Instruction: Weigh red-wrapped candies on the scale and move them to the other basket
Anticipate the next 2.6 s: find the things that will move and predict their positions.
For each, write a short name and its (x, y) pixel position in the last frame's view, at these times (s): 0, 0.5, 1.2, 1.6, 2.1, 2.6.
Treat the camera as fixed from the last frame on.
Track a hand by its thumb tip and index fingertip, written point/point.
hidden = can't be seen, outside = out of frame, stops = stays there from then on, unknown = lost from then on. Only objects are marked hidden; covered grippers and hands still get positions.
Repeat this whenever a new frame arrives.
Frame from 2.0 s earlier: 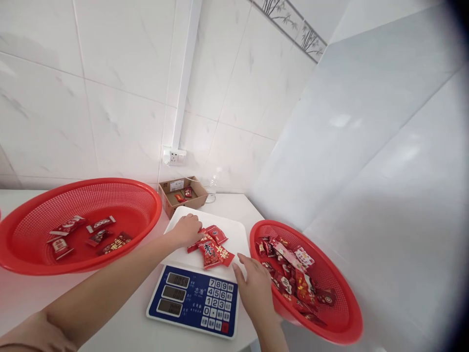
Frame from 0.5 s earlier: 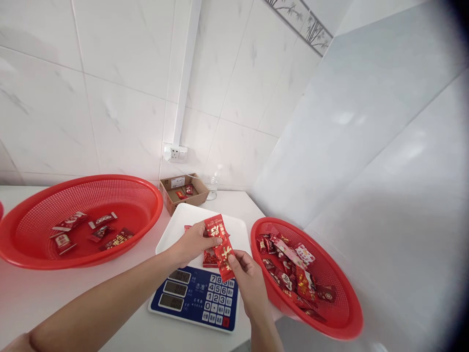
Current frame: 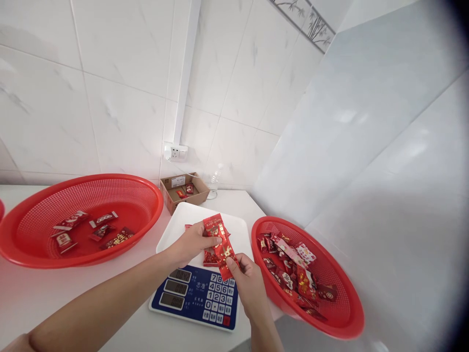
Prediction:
long red packet with gold lettering: (220, 246) (220, 247) (238, 236) (238, 240) (230, 244) (228, 244)
left hand: (228, 240)/(222, 233) (226, 238)/(222, 233) (203, 238)/(203, 226) (203, 256)/(206, 230) (206, 255)/(209, 228) (205, 252)/(213, 242)
right hand: (227, 255)/(228, 268) (226, 258)/(229, 273) (243, 246)/(242, 255) (242, 249)/(243, 261) (238, 250)/(236, 254) (237, 251)/(234, 247)

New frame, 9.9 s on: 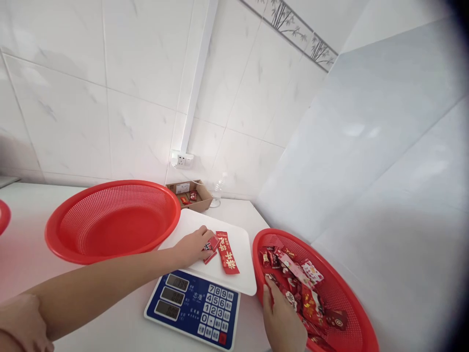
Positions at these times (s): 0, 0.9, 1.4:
long red packet with gold lettering: (226, 252) (228, 257) (218, 260)
red candy with black and white character: (210, 249) (90, 245) (90, 245)
left hand: (213, 252)/(212, 241) (231, 262)/(234, 241) (227, 246)/(225, 239)

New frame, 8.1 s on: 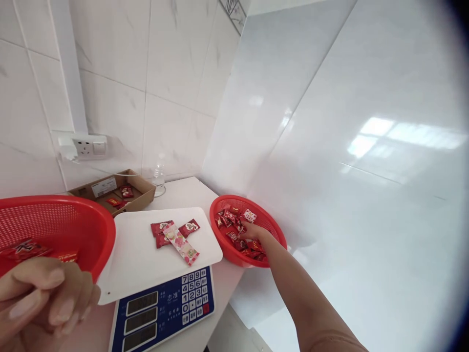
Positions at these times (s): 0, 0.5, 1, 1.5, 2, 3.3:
square red packet: hidden hidden (243, 223) (241, 225) (183, 249) (183, 249)

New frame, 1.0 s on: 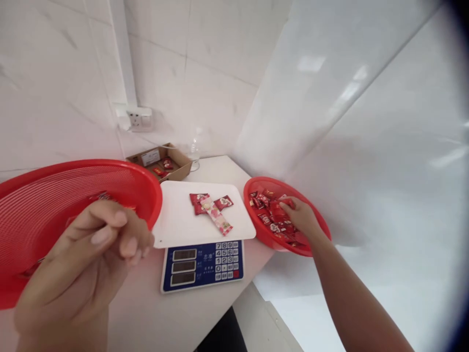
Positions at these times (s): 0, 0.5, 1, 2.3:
square red packet: (287, 204) (284, 207) (223, 219) (223, 219)
left hand: (106, 231)/(108, 223) (107, 229)/(114, 224) (114, 228)/(119, 224) (134, 217)/(142, 212)
right hand: (281, 203)/(280, 202) (279, 206)/(280, 202) (237, 202)/(239, 186) (264, 225)/(263, 225)

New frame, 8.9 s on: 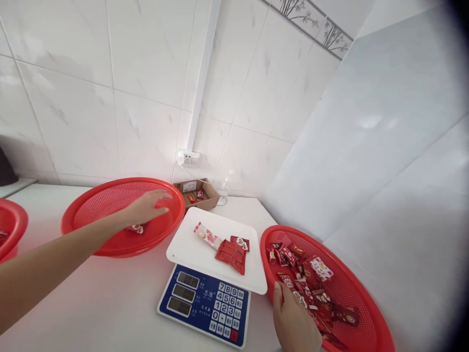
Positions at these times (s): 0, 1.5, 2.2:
long pink and white packet: (207, 236) hidden (154, 206)
dark red candy with white logo: (240, 242) (215, 242) hidden
square red packet: (231, 255) (203, 252) (148, 193)

